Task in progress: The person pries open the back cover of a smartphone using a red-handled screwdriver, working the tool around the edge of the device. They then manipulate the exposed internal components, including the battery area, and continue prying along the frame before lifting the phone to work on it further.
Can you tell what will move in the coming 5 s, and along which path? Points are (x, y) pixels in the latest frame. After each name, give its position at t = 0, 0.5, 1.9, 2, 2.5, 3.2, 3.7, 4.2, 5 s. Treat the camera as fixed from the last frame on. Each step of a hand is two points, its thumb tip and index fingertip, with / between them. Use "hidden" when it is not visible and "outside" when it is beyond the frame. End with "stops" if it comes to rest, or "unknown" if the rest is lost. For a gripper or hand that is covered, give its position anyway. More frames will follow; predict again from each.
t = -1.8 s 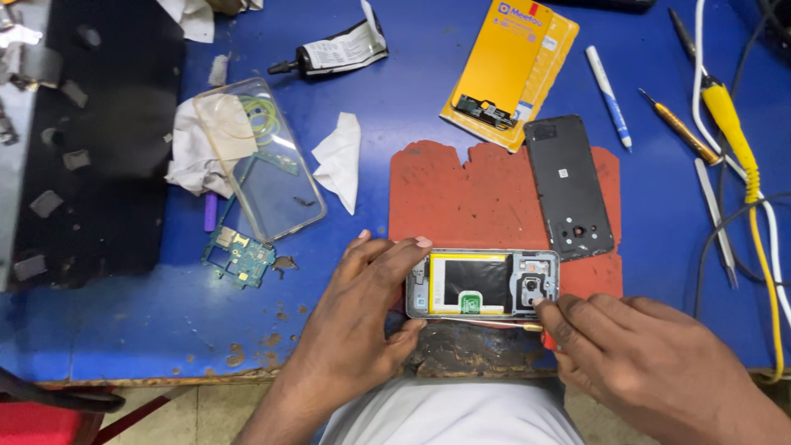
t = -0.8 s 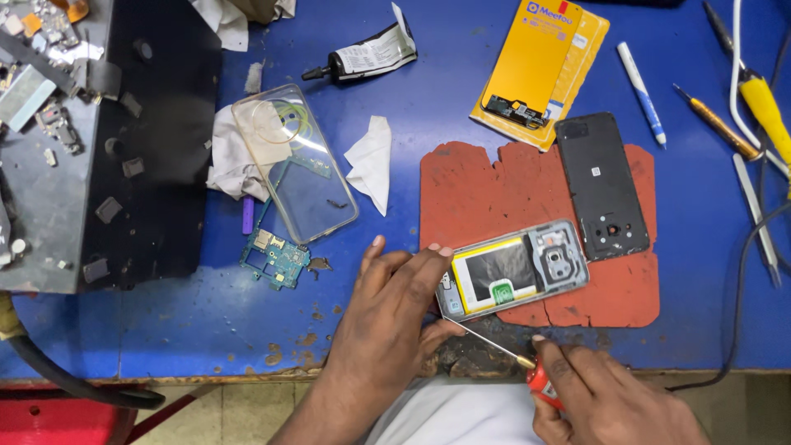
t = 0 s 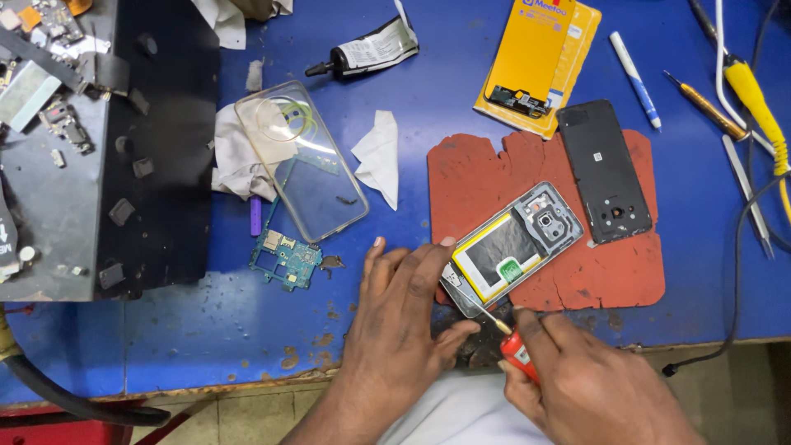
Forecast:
opened smartphone with exposed battery: (510, 248) (505, 256) (499, 269) (498, 269) (496, 270) (495, 273) (516, 300) stops
red-handled electric screwdriver: (523, 358) (565, 251) (664, 265) (670, 266) (629, 263) (677, 301) (625, 347) (642, 395) (620, 353)
left hand: (472, 328)/(444, 237) (470, 323)/(441, 232) (442, 321)/(422, 234) (440, 322)/(421, 234) (436, 321)/(420, 232) (437, 325)/(422, 240) (490, 379)/(458, 309) (485, 383)/(451, 316) (489, 384)/(455, 318)
right hand: (517, 369)/(531, 312) (574, 285)/(557, 226) (661, 292)/(644, 231) (664, 292)/(649, 232) (629, 282)/(618, 232) (662, 315)/(662, 257) (602, 357)/(633, 309) (621, 401)/(657, 351) (600, 359)/(630, 320)

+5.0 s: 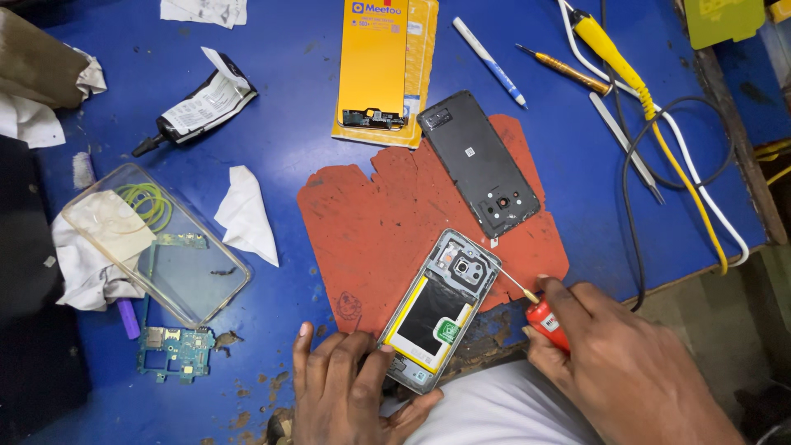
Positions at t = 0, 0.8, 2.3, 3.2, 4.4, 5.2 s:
opened smartphone with exposed battery: (439, 311) (439, 311) (404, 300) (411, 292) (408, 292) (402, 288)
red-handled electric screwdriver: (552, 328) (549, 317) (529, 240) (630, 187) (628, 186) (563, 275)
left hand: (436, 397)/(380, 348) (435, 394)/(380, 347) (372, 365)/(326, 318) (364, 343)/(330, 313) (365, 337)/(325, 314) (363, 338)/(325, 303)
right hand: (535, 340)/(557, 291) (528, 330)/(544, 277) (544, 256)/(513, 214) (608, 232)/(540, 214) (608, 241)/(542, 214) (572, 302)/(538, 256)

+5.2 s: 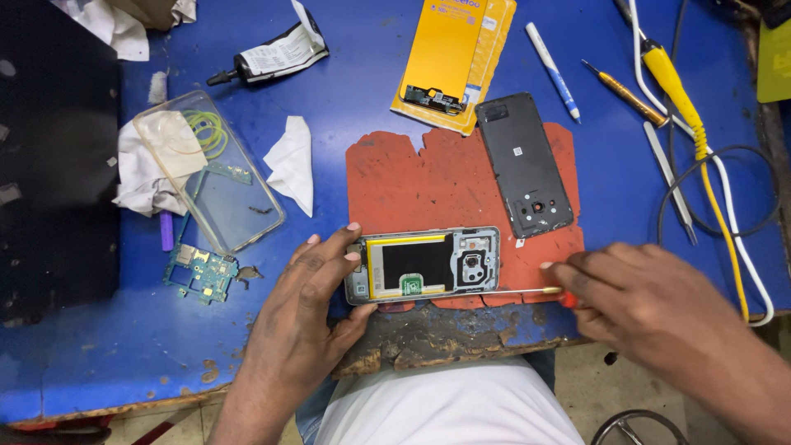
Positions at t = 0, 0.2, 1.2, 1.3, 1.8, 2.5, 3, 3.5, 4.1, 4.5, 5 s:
opened smartphone with exposed battery: (423, 265) (424, 265) (430, 255) (433, 251) (421, 254) (424, 270) (428, 256) (422, 259) (406, 245) stops
red-handled electric screwdriver: (576, 298) (587, 296) (632, 212) (634, 200) (643, 196) (660, 209) (660, 209) (660, 209) (629, 183) (541, 217) (592, 230)
black phone back cover: (524, 164) (524, 164) (524, 164) (524, 164) (524, 164) (524, 164) (524, 164) (524, 164) (524, 164) (515, 159) (501, 206)
left hand: (373, 305)/(350, 258) (372, 306)/(351, 257) (394, 306)/(363, 243) (397, 308)/(367, 241) (399, 323)/(353, 275) (397, 317)/(393, 253) (414, 307)/(407, 223) (403, 303)/(388, 223) (398, 279)/(394, 213) (428, 246)/(449, 192) (439, 193)/(439, 135)
right hand: (582, 323)/(557, 271) (587, 321)/(564, 266) (603, 222)/(641, 161) (603, 210)/(640, 156) (596, 205)/(627, 178) (445, 314)/(425, 233) (639, 118)/(651, 104) (641, 123)/(662, 111) (598, 183)/(638, 131) (504, 224)/(558, 143) (565, 249)/(560, 151)

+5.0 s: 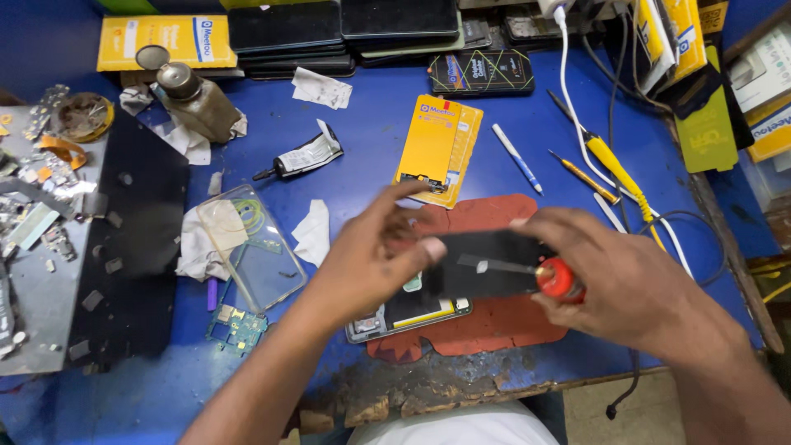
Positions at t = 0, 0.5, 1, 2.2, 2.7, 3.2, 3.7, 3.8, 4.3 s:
red-handled electric screwdriver: (561, 281) (552, 232) (552, 249) (550, 253) (554, 269) (557, 273) stops
black phone back cover: (482, 263) (412, 207) (414, 256) (401, 332) (398, 337) stops
left hand: (431, 255)/(429, 210) (410, 234)/(414, 195) (420, 260)/(433, 211) (440, 305)/(471, 298) (441, 311)/(467, 310) (440, 312)/(460, 314) stops
right hand: (542, 299)/(525, 218) (536, 243)/(537, 201) (530, 265)/(536, 215) (543, 265)/(528, 227) (549, 278)/(534, 242) (550, 281)/(535, 247) stops

